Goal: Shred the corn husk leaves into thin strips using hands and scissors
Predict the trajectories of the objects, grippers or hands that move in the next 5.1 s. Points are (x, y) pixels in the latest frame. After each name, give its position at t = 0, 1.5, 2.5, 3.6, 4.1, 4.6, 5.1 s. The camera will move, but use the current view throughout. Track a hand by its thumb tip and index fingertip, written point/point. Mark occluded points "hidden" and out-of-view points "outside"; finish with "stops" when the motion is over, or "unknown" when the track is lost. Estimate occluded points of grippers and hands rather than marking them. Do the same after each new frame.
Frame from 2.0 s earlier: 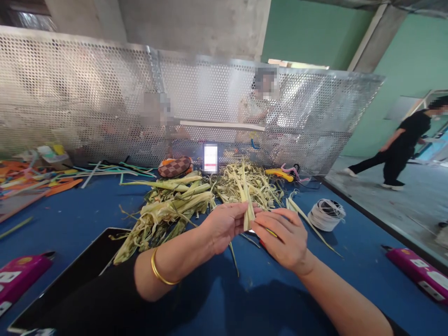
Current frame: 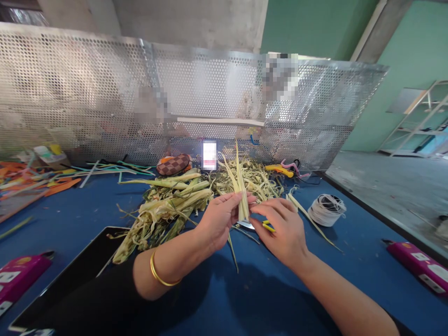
bunch of pale corn husk strips: (242, 193) (241, 196) (240, 196) (247, 202) (237, 197) (242, 200) (236, 198)
left hand: (243, 194)/(251, 195) (252, 201)/(253, 199) (250, 200)/(250, 197) (258, 207)/(255, 214) (246, 202)/(248, 201) (245, 204)/(253, 203) (243, 201)/(249, 204)
right hand: (254, 215)/(250, 213) (258, 213)/(256, 220) (253, 214)/(251, 218) (256, 220)/(248, 218) (302, 196)/(297, 196) (250, 232)/(240, 228) (250, 223)/(251, 204)

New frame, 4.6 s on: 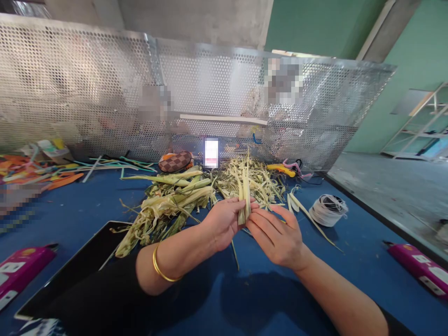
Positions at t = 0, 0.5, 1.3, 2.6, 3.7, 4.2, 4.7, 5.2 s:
bunch of pale corn husk strips: (244, 198) (238, 196) (253, 192) (236, 211) (217, 225) (223, 227) (210, 238) (207, 239)
left hand: (247, 202)/(255, 201) (245, 199)/(251, 202) (259, 203)/(255, 214) (246, 204)/(241, 206) (247, 207)/(248, 219) (250, 215)/(247, 228) (251, 204)/(250, 217) (251, 207)/(251, 220)
right hand: (252, 229)/(242, 225) (252, 221)/(254, 202) (259, 206)/(257, 196) (268, 195)/(268, 201) (285, 192)/(281, 182) (257, 213)/(257, 223) (300, 209)/(296, 206) (300, 200)/(294, 196)

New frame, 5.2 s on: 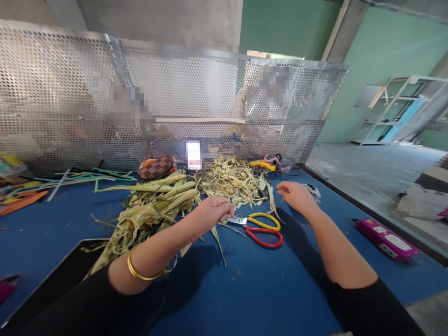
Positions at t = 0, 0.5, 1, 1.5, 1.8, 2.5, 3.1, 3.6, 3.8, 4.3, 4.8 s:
bunch of pale corn husk strips: (190, 244) (190, 245) (194, 247) (204, 262) (212, 263) (204, 243) (204, 244) (203, 244) (198, 239) (196, 238) (201, 238)
scissors with red and yellow handles: (256, 227) (256, 227) (256, 227) (256, 227) (256, 227) (269, 244) (292, 256) (283, 245) (276, 242) (277, 257) (277, 257)
white spool of thin wire: (313, 193) (313, 193) (304, 203) (284, 200) stops
short piece of thin wire: hidden hidden hidden hidden hidden (229, 247) (230, 245) (230, 243) (228, 226) (225, 216) (235, 210)
left hand: (232, 205)/(233, 217) (232, 206)/(233, 218) (237, 211)/(233, 220) (244, 231)/(242, 236) (241, 230)/(242, 236) (230, 215)/(227, 219) (232, 214)/(228, 219) (231, 216)/(227, 219) (228, 211)/(225, 215) (229, 207)/(227, 214) (230, 204)/(233, 210)
right hand: (280, 192)/(275, 190) (289, 205)/(285, 209) (290, 221)/(287, 227) (255, 248)/(252, 253) (231, 269)/(225, 267) (291, 255)/(268, 226) (285, 250)/(278, 246) (267, 234)/(275, 241) (276, 241)/(279, 241) (222, 215)/(226, 220) (236, 208)/(240, 212)

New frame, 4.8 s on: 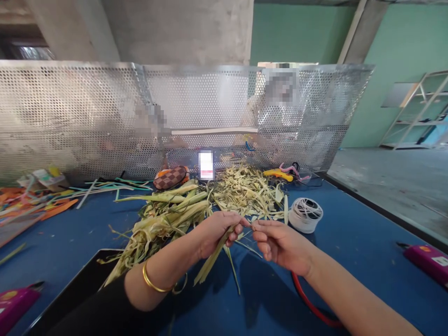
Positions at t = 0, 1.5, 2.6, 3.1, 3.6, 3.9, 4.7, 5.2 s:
bunch of pale corn husk strips: (213, 258) (234, 250) (231, 228) (208, 231) (200, 232) (207, 228) (210, 232) (208, 239)
short piece of thin wire: (249, 227) (259, 238) (254, 224) (252, 234) (246, 222) (253, 228) (250, 231) (248, 223)
left hand: (244, 219)/(248, 226) (256, 252)/(253, 270) (248, 221)/(251, 232) (246, 243)/(247, 251) (240, 218)/(240, 224) (241, 236)/(242, 243) (242, 240)/(241, 247) (244, 218)/(245, 225)
right hand: (251, 225)/(255, 230) (256, 221)/(263, 229) (252, 221)/(258, 231) (255, 231)/(257, 241) (252, 233)/(255, 245) (258, 230)/(261, 242) (253, 236)/(257, 248) (250, 228)/(253, 239)

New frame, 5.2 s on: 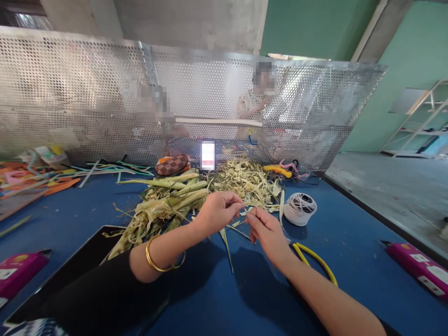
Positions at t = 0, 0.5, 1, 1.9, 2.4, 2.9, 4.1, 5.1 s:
bunch of pale corn husk strips: (206, 222) (209, 241) (225, 247) (220, 254) (223, 257) (216, 272) (214, 283) (214, 282)
short piece of thin wire: (245, 210) (246, 213) (243, 215) (246, 226) (245, 214) (237, 226) (239, 233) (241, 235)
left hand: (242, 206)/(242, 212) (243, 210)/(243, 216) (244, 210)/(244, 210) (244, 222)/(247, 217) (246, 218)/(245, 220) (234, 229)/(234, 232) (239, 244)/(241, 250) (242, 236)/(241, 243)
right hand: (246, 215)/(248, 225) (251, 217)/(250, 223) (242, 219)/(239, 216) (246, 221)/(248, 227) (249, 217)/(242, 212) (240, 229)/(237, 231) (240, 231)/(243, 239) (244, 238)/(247, 242)

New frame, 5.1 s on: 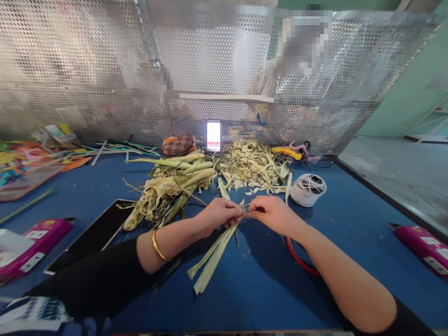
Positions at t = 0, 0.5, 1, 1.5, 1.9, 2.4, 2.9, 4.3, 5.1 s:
bunch of pale corn husk strips: (218, 251) (220, 247) (219, 247) (221, 245) (221, 243) stops
short piece of thin wire: (246, 212) (245, 208) (240, 210) (240, 208) stops
left hand: (247, 213)/(245, 219) (247, 217)/(242, 215) (240, 216)/(241, 215) (235, 210)/(243, 210) (237, 209)/(241, 213) (237, 208)/(241, 211) (230, 202)/(230, 208) (239, 198)/(234, 207) (239, 202)/(234, 209)
right hand: (248, 214)/(250, 219) (249, 208)/(243, 200) (248, 217)/(238, 209) (245, 213)/(239, 208) (241, 213)/(236, 213) (241, 211)/(242, 214) (250, 214)/(250, 215) stops

